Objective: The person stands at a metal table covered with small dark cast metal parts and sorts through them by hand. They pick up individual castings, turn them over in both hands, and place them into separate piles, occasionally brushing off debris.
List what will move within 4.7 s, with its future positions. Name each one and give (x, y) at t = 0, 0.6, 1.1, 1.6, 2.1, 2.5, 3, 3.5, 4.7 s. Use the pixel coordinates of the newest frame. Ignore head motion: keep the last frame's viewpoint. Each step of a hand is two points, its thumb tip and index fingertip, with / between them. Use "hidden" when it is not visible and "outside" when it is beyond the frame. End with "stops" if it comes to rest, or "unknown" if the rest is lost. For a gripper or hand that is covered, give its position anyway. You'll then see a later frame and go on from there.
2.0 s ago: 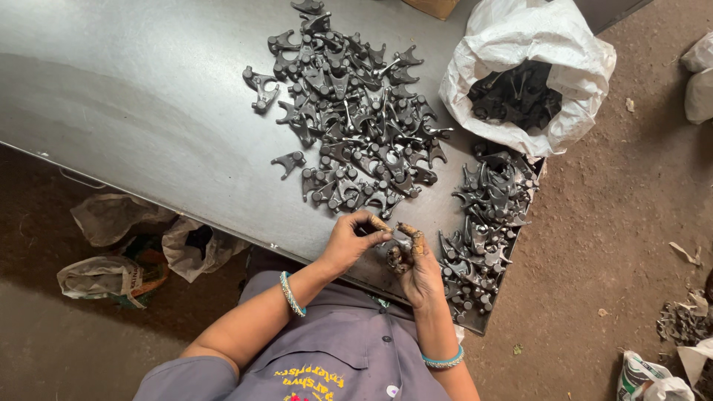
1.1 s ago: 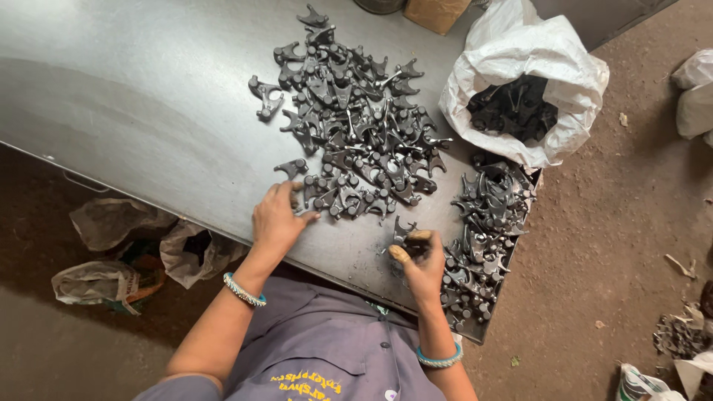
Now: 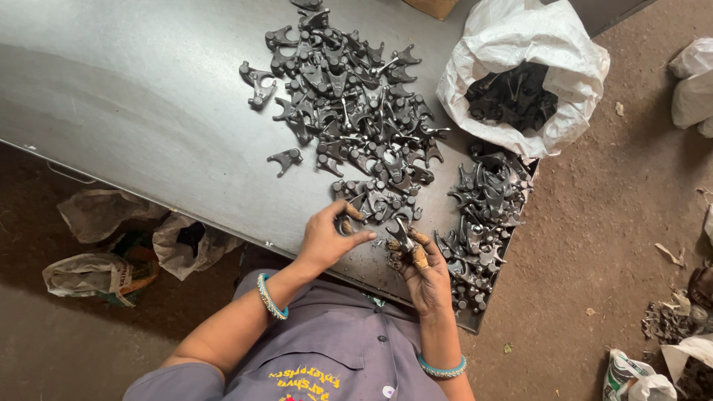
dark forked metal casting: (401, 235) (483, 239) hidden hidden hidden hidden hidden hidden hidden
dark forked metal casting: hidden hidden (409, 214) (391, 239) (394, 241) stops
left hand: (374, 236)/(355, 220) (367, 224)/(359, 218) (369, 228)/(353, 198) (372, 218)/(356, 209) (381, 235)/(379, 234) (382, 250)/(377, 243) (377, 248)/(368, 241) (379, 257)/(375, 246) (385, 258)/(380, 253)
right hand: (419, 250)/(412, 234) (483, 246)/(498, 245) (407, 227)/(416, 200) (404, 256)/(405, 242) (416, 252)/(407, 239) (406, 259)/(403, 244) (392, 252)/(405, 242) (398, 253)/(409, 244) (395, 247)/(415, 238)

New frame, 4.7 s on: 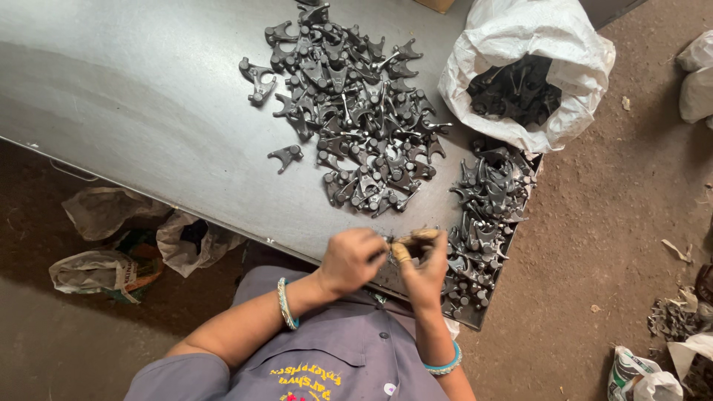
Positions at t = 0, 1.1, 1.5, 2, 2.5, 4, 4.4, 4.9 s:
dark forked metal casting: hidden hidden (395, 207) (409, 233) (410, 235) hidden hidden hidden
dark forked metal casting: hidden hidden hidden hidden hidden (395, 199) (393, 239) (407, 231)
bunch of dark metal castings: hidden hidden hidden hidden hidden hidden (330, 209) (348, 233)
left hand: (386, 254)/(382, 249) (370, 226)/(373, 220) (357, 209)/(359, 210) (338, 203)/(318, 173) (342, 215)/(325, 184) (342, 222)/(330, 201) (350, 222)/(337, 198) (362, 217)/(364, 213)
right hand: (397, 243)/(417, 234) (393, 251)/(410, 236) (389, 220)/(404, 201) (409, 244)/(426, 233) (419, 240)/(410, 228) (398, 212)/(395, 191) (391, 249)/(406, 240) (425, 232)/(418, 229)

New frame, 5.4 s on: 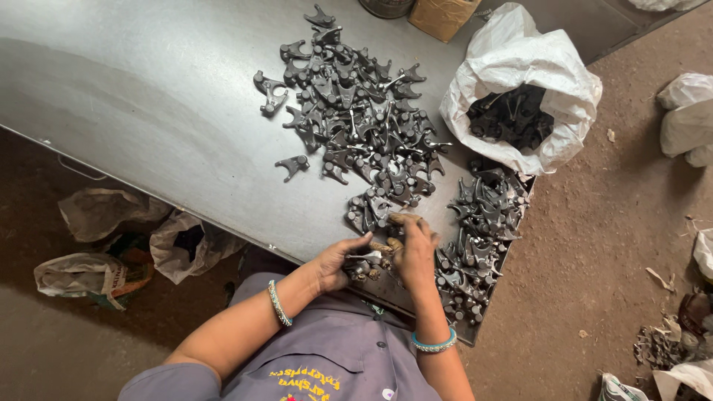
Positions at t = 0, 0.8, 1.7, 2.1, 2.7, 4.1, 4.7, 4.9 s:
bunch of dark metal castings: (364, 264) (361, 269) (366, 265) (361, 270) (372, 275) (507, 93) hidden hidden
dark forked metal casting: hidden hidden hidden (373, 201) (430, 231) hidden hidden hidden
left hand: (370, 231)/(379, 245) (372, 239)/(388, 252) (370, 232)/(386, 248) (372, 251)/(388, 258) (375, 256)/(392, 264) (524, 109)/(528, 66) (345, 243)/(357, 202) (361, 236)/(365, 203)
right hand: (398, 242)/(400, 216) (404, 214)/(419, 193) (415, 239)/(407, 231) (368, 213)/(375, 186) (443, 229)/(439, 214) (396, 254)/(418, 224) (405, 241)/(416, 229) (417, 245)/(419, 232)

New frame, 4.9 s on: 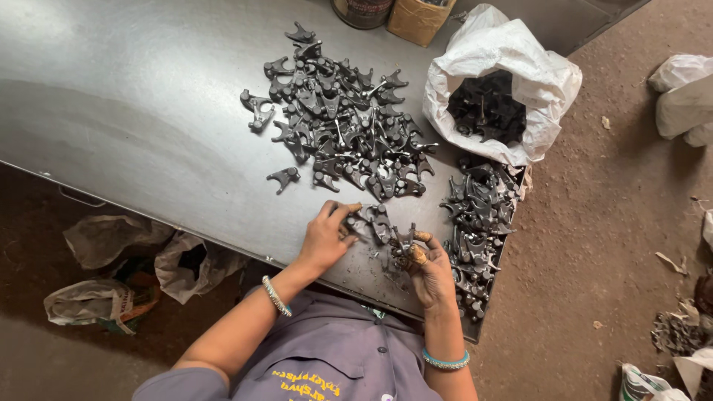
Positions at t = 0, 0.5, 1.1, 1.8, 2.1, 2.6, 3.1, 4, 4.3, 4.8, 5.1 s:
bunch of dark metal castings: (355, 227) (364, 256) (364, 256) (371, 254) (385, 258) (380, 258) (350, 224) (354, 250) (342, 238) (361, 248) (338, 238)
dark forked metal casting: hidden hidden (406, 228) (415, 226) (409, 239) (397, 251) hidden hidden hidden hidden hidden
dark forked metal casting: hidden hidden (375, 211) (375, 211) (375, 211) (375, 211) (375, 211) (385, 220) (384, 229) (384, 235) hidden
left hand: (357, 241)/(358, 208) (364, 227)/(376, 239) (378, 253)/(383, 246) (381, 239)/(385, 237) (399, 243)/(393, 239) (378, 225)/(389, 234) (367, 222)/(359, 198) (359, 218)/(373, 234) (346, 212)/(352, 220) (359, 222)/(375, 229) (329, 204)/(350, 218)
right hand: (414, 246)/(416, 233) (389, 224)/(394, 210) (429, 210)/(435, 201) (441, 224)/(450, 209) (432, 238)/(442, 221) (410, 242)/(410, 236) (386, 243)/(399, 228) (384, 228)/(383, 205) (390, 224)/(394, 210) (402, 231)/(403, 216) (373, 241)/(378, 219)

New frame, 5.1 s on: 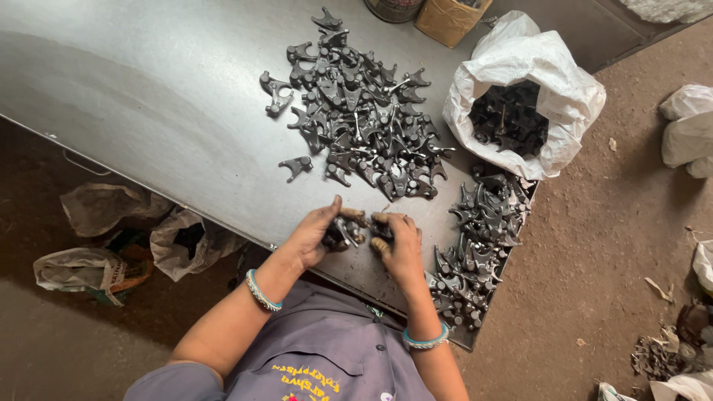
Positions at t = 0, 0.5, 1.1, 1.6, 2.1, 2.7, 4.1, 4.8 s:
bunch of dark metal castings: (343, 233) (365, 233) (462, 158) hidden hidden hidden hidden hidden
dark forked metal casting: (381, 231) (409, 238) (431, 257) (399, 254) (397, 262) (535, 198) hidden hidden
dark forked metal casting: (278, 102) (278, 102) (278, 102) (278, 102) (278, 102) (291, 103) (279, 121) (279, 121)
left hand: (337, 198)/(357, 214) (368, 200)/(382, 216) (475, 189)/(483, 144) (384, 244)/(390, 239) (385, 250)/(383, 247) (294, 188)/(310, 108) (334, 227)/(329, 174) (371, 232)/(376, 222)
right hand: (377, 240)/(385, 218) (407, 250)/(421, 228) (443, 253)/(449, 249) (426, 247)/(421, 247) (415, 251)/(412, 252) (523, 193)/(542, 202) (419, 255)/(427, 240) (392, 229)/(411, 206)

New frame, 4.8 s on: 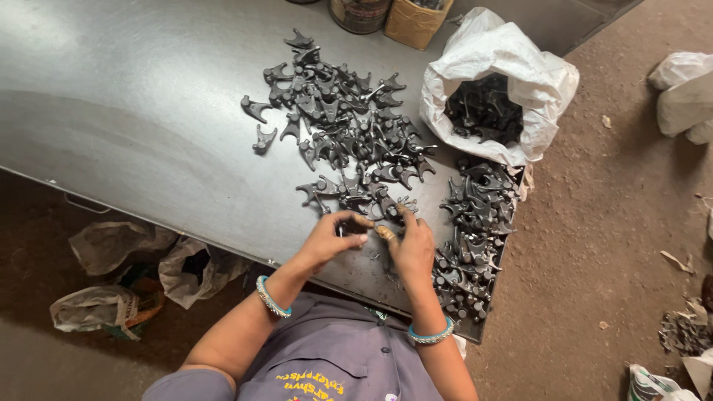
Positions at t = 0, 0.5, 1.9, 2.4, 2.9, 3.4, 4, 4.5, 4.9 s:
dark forked metal casting: (393, 214) (396, 242) hidden hidden hidden hidden hidden hidden hidden
dark forked metal casting: hidden hidden (408, 215) (394, 252) (496, 260) hidden hidden hidden hidden
dark forked metal casting: hidden hidden hidden (380, 225) (380, 225) (374, 230) (398, 239) hidden hidden
bunch of dark metal castings: hidden hidden hidden hidden hidden (316, 198) (331, 217) (351, 258) (318, 235)
left hand: (366, 237)/(370, 226) (356, 240)/(345, 221) (364, 242)/(366, 214) (385, 259)/(380, 241) (342, 220)/(327, 186) (331, 218)/(313, 184) (347, 224)/(335, 206) (352, 222)/(366, 241) (328, 218)/(335, 219)
right hand: (387, 231)/(403, 207) (389, 251)/(413, 239) (410, 226)/(410, 203) (396, 258)/(405, 242) (482, 251)/(499, 245) (383, 239)/(394, 212) (417, 244)/(412, 239) (382, 241)/(386, 229) (376, 233)/(387, 221)

